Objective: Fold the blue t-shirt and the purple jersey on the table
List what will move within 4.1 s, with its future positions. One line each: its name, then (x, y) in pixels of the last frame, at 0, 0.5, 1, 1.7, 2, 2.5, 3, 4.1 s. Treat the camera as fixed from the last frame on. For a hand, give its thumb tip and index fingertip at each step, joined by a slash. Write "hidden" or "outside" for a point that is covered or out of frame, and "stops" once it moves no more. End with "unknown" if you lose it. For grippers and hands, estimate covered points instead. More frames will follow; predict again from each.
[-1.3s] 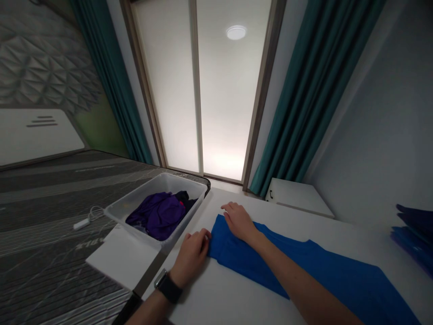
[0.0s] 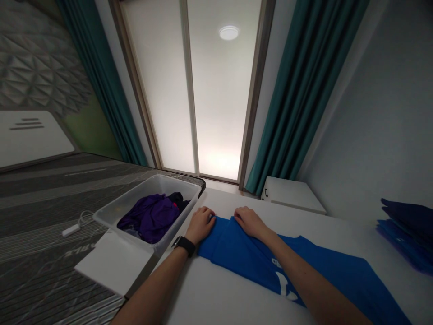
blue t-shirt with white logo: (290, 267) (281, 266) (278, 265) (279, 264) (279, 263) (277, 257) (278, 258) (269, 259)
left hand: (214, 218)/(215, 217) (230, 217)/(232, 216) (235, 219)/(235, 220) (235, 219)/(234, 221) (235, 218)/(235, 219) (233, 217)/(233, 216) (231, 220)/(232, 214) (334, 298)/(333, 291)
right hand: (236, 217)/(235, 219) (274, 223)/(267, 223) (329, 244)/(320, 246) (332, 253)/(331, 255) (339, 254)/(339, 259) (332, 248)/(328, 247) (341, 260)/(333, 247) (365, 289)/(344, 268)

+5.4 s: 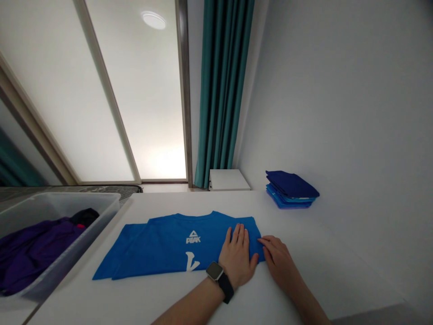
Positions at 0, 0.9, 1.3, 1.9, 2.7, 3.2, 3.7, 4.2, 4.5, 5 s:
blue t-shirt with white logo: (193, 245) (192, 245) (194, 249) (195, 249) (194, 251) (194, 250) (194, 250) (195, 250) (193, 253) (192, 256)
left hand: (260, 254)/(250, 231) (162, 244)/(165, 224) (161, 249)/(165, 229) (145, 229)/(151, 224) (150, 228)/(155, 226) (152, 223)/(155, 225) (151, 229)/(157, 226) (151, 227)/(157, 225) (139, 238)/(145, 239) (135, 269)/(152, 247)
right hand: (265, 248)/(257, 242) (213, 239)/(215, 222) (219, 244)/(217, 227) (238, 223)/(236, 223) (234, 223)/(227, 224) (230, 219)/(224, 218) (231, 224)/(226, 221) (235, 225)/(233, 225) (243, 235)/(240, 236) (245, 254)/(233, 247)

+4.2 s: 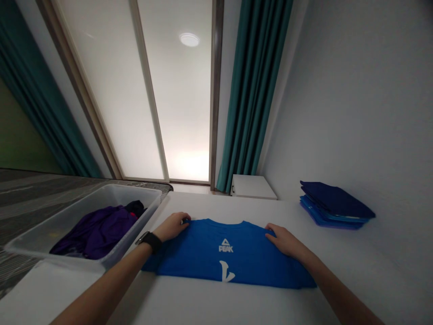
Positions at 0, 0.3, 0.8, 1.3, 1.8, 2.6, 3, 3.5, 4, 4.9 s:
left hand: (188, 223)/(192, 221) (180, 231)/(184, 232) (177, 258)/(191, 241) (191, 247)/(192, 249) (192, 231)/(196, 230) (187, 249)/(201, 239) (180, 242)/(196, 231) (192, 221)/(191, 227) (189, 222)/(189, 226) (186, 224)/(187, 226)
right hand: (266, 234)/(264, 233) (277, 246)/(273, 246) (280, 267)/(266, 256) (266, 254)/(264, 258) (263, 241)/(257, 234) (257, 260)/(245, 243) (262, 249)/(248, 243) (257, 229)/(262, 238) (259, 233)/(259, 238) (266, 227)/(260, 229)

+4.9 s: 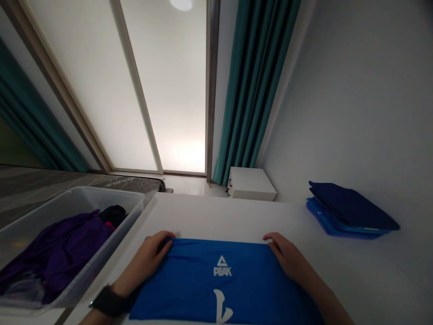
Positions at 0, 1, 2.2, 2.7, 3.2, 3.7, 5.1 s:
left hand: (172, 241)/(175, 241) (171, 243)/(172, 243) (171, 238)/(170, 242) (167, 235)/(168, 238) (172, 239)/(175, 239) (172, 237)/(172, 242) (178, 237)/(179, 233)
right hand: (271, 243)/(263, 242) (269, 251)/(273, 253) (274, 246)/(275, 251) (272, 243)/(263, 244) (269, 243)/(264, 245) (272, 243)/(264, 244) (261, 241)/(254, 235)

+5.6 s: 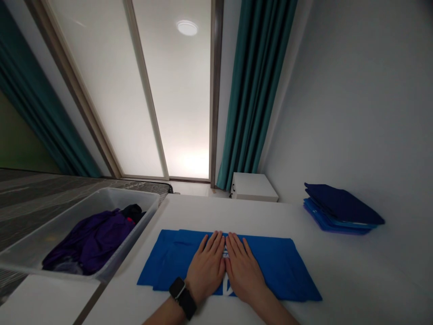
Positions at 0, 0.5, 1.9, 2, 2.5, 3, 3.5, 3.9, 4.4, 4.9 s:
left hand: (223, 259)/(228, 239) (223, 257)/(228, 237) (233, 261)/(238, 241) (232, 261)/(237, 241) (227, 264)/(228, 241) (179, 254)/(180, 233) (176, 252)/(178, 234) (175, 252)/(177, 235) (219, 264)/(226, 241) (258, 267)/(261, 246)
right hand: (226, 257)/(225, 239) (247, 251)/(251, 233) (233, 261)/(233, 241) (234, 260)/(234, 241) (232, 262)/(234, 241) (230, 262)/(234, 242) (230, 262)/(233, 242) (230, 262)/(232, 242) (233, 259)/(235, 240) (261, 255)/(264, 238)

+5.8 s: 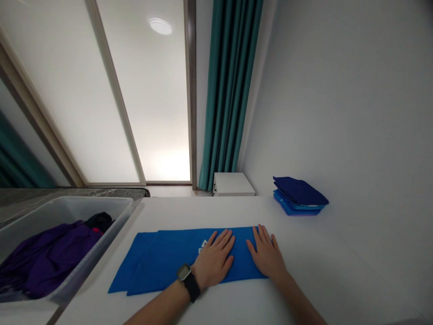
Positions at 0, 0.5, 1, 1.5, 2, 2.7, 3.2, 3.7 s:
blue t-shirt with white logo: (203, 256) (211, 254) (213, 252) (214, 251) (216, 251) (216, 243) (214, 246) (213, 247)
left hand: (234, 259)/(238, 238) (202, 270)/(219, 249) (196, 275)/(213, 250) (203, 276)/(214, 250) (201, 279)/(217, 255) (222, 279)/(224, 251) (209, 279)/(217, 251) (215, 278)/(217, 251)
right hand: (248, 242)/(254, 228) (246, 232)/(253, 219) (226, 239)/(236, 225) (225, 224)/(230, 212) (226, 224)/(235, 213) (212, 222)/(216, 209) (212, 229)/(220, 216) (206, 230)/(210, 216)

